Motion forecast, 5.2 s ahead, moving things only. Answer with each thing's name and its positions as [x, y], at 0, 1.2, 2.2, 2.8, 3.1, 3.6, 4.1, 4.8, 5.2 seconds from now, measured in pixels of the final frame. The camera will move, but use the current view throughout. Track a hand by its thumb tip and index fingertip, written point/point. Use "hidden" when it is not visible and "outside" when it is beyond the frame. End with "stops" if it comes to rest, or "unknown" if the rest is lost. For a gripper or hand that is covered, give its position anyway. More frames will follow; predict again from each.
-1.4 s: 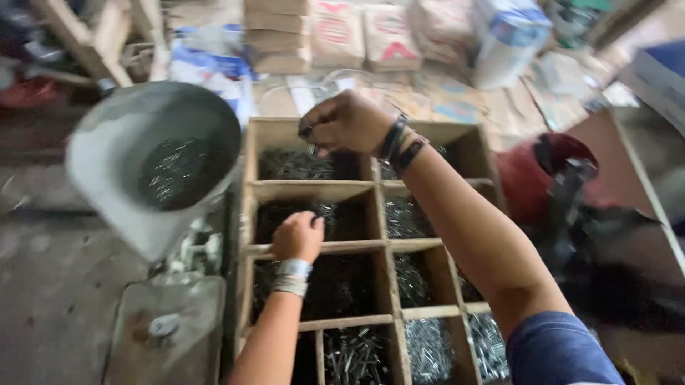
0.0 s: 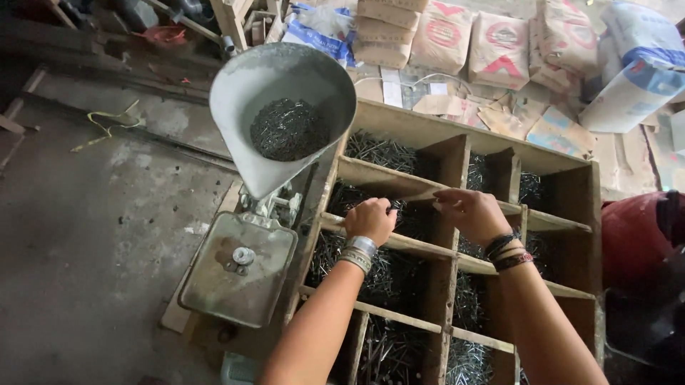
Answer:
handful of small nails: [439, 203] [323, 119] hidden hidden hidden [292, 129] [292, 113] [298, 110] [296, 109]
right hand: [438, 208]/[435, 195] [324, 120]/[314, 113] [295, 116]/[304, 123] [291, 134]/[305, 133] [295, 140]/[309, 138] [291, 139]/[304, 134] [285, 122]/[289, 111] [292, 110]/[287, 106] [294, 103]/[291, 108]

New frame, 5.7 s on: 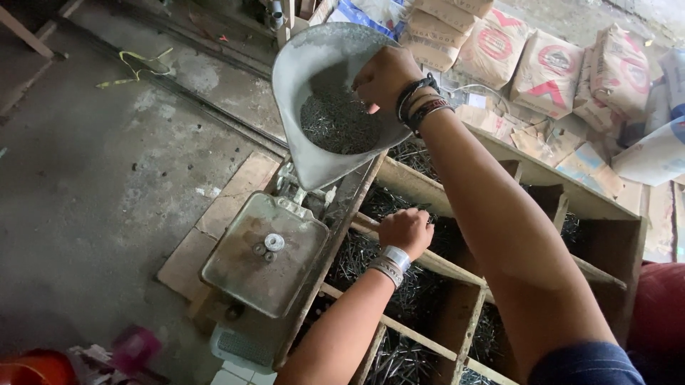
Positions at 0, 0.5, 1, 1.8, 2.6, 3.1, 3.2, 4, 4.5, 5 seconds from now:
left hand: [430, 224]/[421, 225] [430, 224]/[422, 226] [429, 222]/[421, 224] [409, 212]/[402, 213] stops
right hand: [362, 88]/[355, 89] [365, 79]/[346, 83] [365, 92]/[353, 92] [368, 107]/[364, 103] [369, 104]/[362, 101] [375, 104]/[366, 101] [373, 101]/[364, 98] [361, 75]/[351, 77] [356, 72]/[347, 76] [355, 72]/[346, 81]

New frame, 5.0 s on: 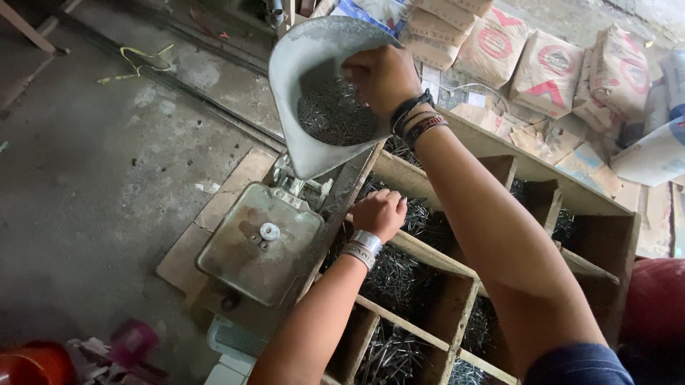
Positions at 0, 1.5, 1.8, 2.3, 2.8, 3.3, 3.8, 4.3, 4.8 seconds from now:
handful of small nails: [349, 77] [348, 64] [348, 65] [346, 68] [410, 157] [455, 219] [487, 264] [497, 259] [536, 258]
left hand: [402, 200]/[395, 206] [403, 200]/[395, 208] [403, 200]/[395, 207] [403, 200]/[395, 207] [403, 199]/[396, 206] [402, 203]/[395, 210] [405, 208]/[399, 203] [417, 219]/[413, 213] [425, 223]/[418, 216]
right hand: [349, 62]/[340, 71] [352, 53]/[338, 62] [357, 55]/[339, 65] [350, 58]/[337, 63] [354, 57]/[348, 42] [468, 110]/[465, 111] [485, 266]/[489, 260] [497, 260]/[498, 253] [535, 259]/[538, 255]

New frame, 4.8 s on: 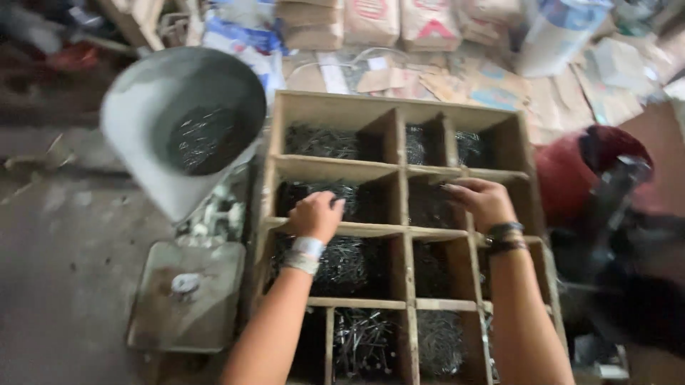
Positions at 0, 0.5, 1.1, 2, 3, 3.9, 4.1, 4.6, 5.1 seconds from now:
handful of small nails: [444, 188] [350, 136] [177, 92] [168, 95] hidden [428, 200] [433, 193] [236, 97] [176, 93]
left hand: [340, 202]/[334, 199] [340, 201]/[334, 203] [337, 198]/[331, 203] [337, 199]/[331, 201] [337, 203]/[331, 203] [362, 206]/[356, 201] [334, 202]/[328, 197] [332, 200]/[327, 202] [330, 198]/[324, 202]
right hand: [442, 189]/[446, 185] [346, 130]/[345, 130] [184, 97]/[167, 84] [173, 100]/[149, 87] [355, 112]/[353, 109] [428, 205]/[428, 198] [429, 194]/[428, 189] [232, 91]/[234, 98] [175, 95]/[171, 91]

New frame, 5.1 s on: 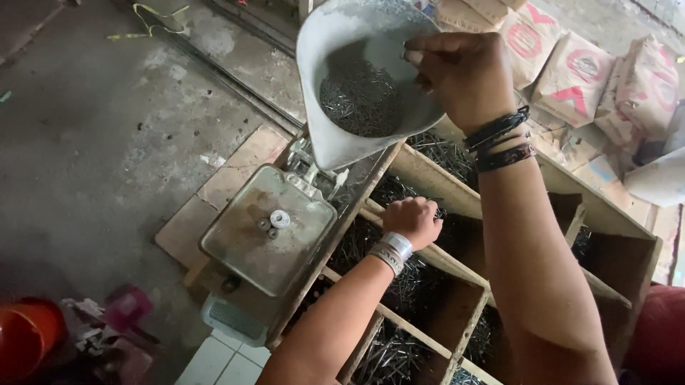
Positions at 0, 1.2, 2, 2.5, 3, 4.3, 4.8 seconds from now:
handful of small nails: [412, 53] hidden [501, 274] [517, 275] [581, 266] [396, 29] [397, 29]
right hand: [410, 55]/[409, 48] [518, 263]/[520, 258] [497, 273]/[499, 267] [517, 276]/[520, 269] [566, 276]/[575, 260] [399, 31]/[416, 43] [406, 28]/[432, 44]

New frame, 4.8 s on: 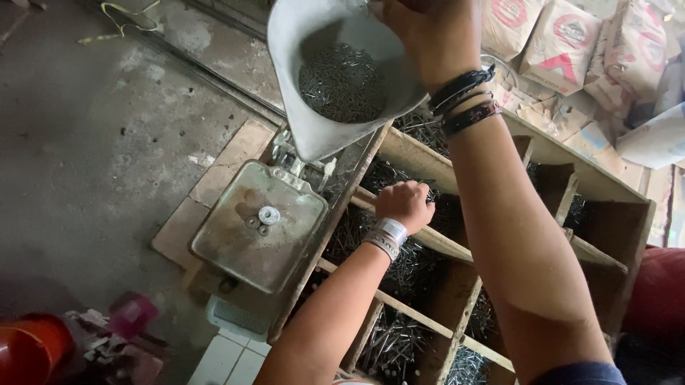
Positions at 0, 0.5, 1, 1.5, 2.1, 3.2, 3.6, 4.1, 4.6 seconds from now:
left hand: [430, 202]/[419, 201] [431, 202]/[419, 202] [430, 202]/[419, 201] [429, 202]/[419, 201] [429, 202]/[419, 200] [442, 198]/[422, 198] [437, 187]/[426, 194] [458, 217]/[454, 211] outside
right hand: [382, 5]/[410, 20] [378, 4]/[386, 21] [370, 10]/[395, 24] outside/[392, 8] outside/[405, 20] [412, 35]/[416, 18] [475, 181]/[469, 161] [548, 323]/[556, 315] outside

